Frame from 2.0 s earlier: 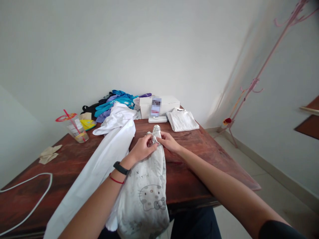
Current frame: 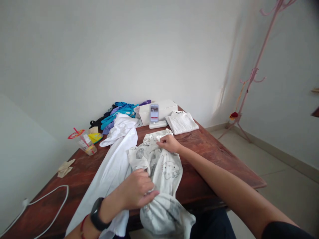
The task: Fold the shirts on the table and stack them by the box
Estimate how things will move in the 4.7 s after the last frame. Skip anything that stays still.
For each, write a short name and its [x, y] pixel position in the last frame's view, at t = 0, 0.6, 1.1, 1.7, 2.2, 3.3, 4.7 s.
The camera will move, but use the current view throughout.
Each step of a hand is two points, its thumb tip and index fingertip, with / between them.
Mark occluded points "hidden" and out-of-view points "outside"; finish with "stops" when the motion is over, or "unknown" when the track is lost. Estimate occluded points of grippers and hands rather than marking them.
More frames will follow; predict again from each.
white cartoon-print shirt: [162, 178] [153, 179] [155, 182] [157, 190] [157, 190] [157, 190] [168, 180]
left hand: [157, 191]/[146, 196] [126, 186]/[119, 199] [137, 173]/[137, 162] [159, 144]/[153, 140] [159, 147]/[155, 142] [153, 144]/[154, 145] [148, 142]/[154, 145]
right hand: [158, 142]/[166, 146] [172, 128]/[176, 133] [172, 128]/[174, 129] [149, 171]/[141, 151] [150, 171]/[142, 152] [151, 167]/[144, 153] [183, 116]/[182, 125]

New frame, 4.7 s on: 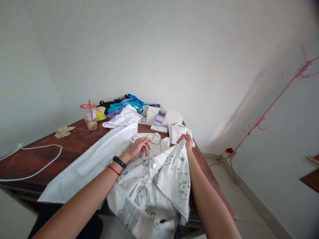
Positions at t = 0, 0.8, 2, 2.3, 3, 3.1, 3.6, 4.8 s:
white cartoon-print shirt: [152, 179] [150, 182] [147, 176] [147, 177] [144, 178] stops
left hand: [150, 138]/[153, 143] [137, 173]/[140, 162] [97, 139]/[90, 137] [137, 163]/[142, 150] [135, 159]/[137, 155] [133, 157]/[136, 154] [130, 154]/[132, 150] [168, 137]/[168, 140]
right hand: [187, 129]/[183, 137] [162, 143]/[167, 148] [177, 136]/[177, 137] [176, 136]/[176, 138] [150, 159]/[149, 157] [150, 157]/[150, 157] [193, 131]/[191, 133] [142, 167]/[136, 159]

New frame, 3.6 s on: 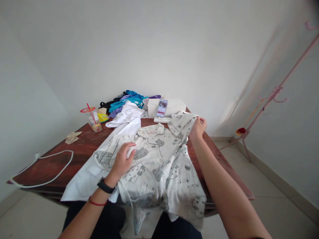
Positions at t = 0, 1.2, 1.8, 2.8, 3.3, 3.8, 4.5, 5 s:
white cartoon-print shirt: [152, 171] [151, 173] [152, 172] [154, 169] [154, 168] [152, 168] [161, 171] [162, 174]
left hand: [135, 150]/[136, 146] [169, 127]/[171, 130] [169, 121]/[171, 123] [146, 127]/[146, 126] [136, 140]/[132, 134] [132, 144]/[128, 139] [156, 126]/[155, 125] [158, 131]/[157, 123]
right hand: [197, 117]/[195, 119] [147, 161]/[141, 154] [146, 160]/[143, 156] [165, 126]/[164, 127] [175, 135]/[181, 136] [164, 137]/[165, 132] [157, 136]/[157, 133] unknown

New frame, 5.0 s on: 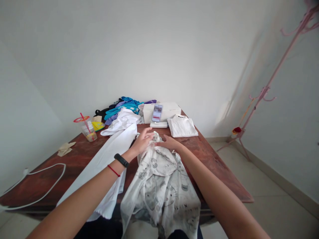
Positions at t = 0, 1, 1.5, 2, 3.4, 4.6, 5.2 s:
white cartoon-print shirt: [159, 183] [147, 187] [120, 168] [105, 157] [90, 165] stops
left hand: [154, 137]/[152, 129] [137, 160]/[137, 150] unknown

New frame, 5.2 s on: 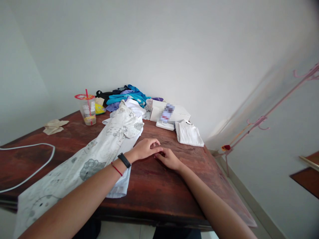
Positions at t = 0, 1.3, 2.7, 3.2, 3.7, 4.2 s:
white pinstriped collared shirt: [189, 133] [189, 133] [198, 121] [153, 132] [157, 143] [157, 144]
left hand: [162, 149]/[160, 146] [161, 148]/[163, 144] [161, 140]/[161, 140] [150, 127]/[151, 125] [151, 130]/[156, 132] [151, 131]/[157, 133]
right hand: [156, 154]/[154, 156] [170, 144]/[163, 142] [204, 128]/[201, 123] [168, 142]/[162, 145] [174, 135]/[172, 131] [170, 140]/[168, 137]

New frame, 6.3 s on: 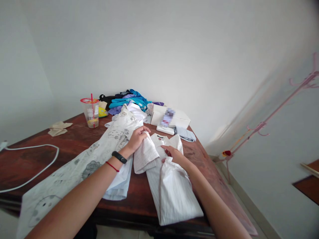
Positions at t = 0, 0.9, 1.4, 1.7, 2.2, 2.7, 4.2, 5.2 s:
white pinstriped collared shirt: [169, 176] [162, 169] [166, 168] [174, 167] [174, 169] [168, 185] [166, 189] [171, 188]
left hand: [147, 136]/[150, 133] [117, 117]/[112, 113] [131, 130]/[120, 113] [128, 132]/[123, 116] [137, 128]/[133, 115] [162, 168]/[163, 166] [158, 149]/[159, 148] [174, 116]/[169, 120]
right hand: [165, 160]/[160, 148] [168, 150]/[166, 152] [212, 139]/[215, 142] [229, 157]/[230, 156] [192, 179]/[192, 170] outside/[194, 235] [179, 151]/[178, 145] [182, 117]/[177, 119]

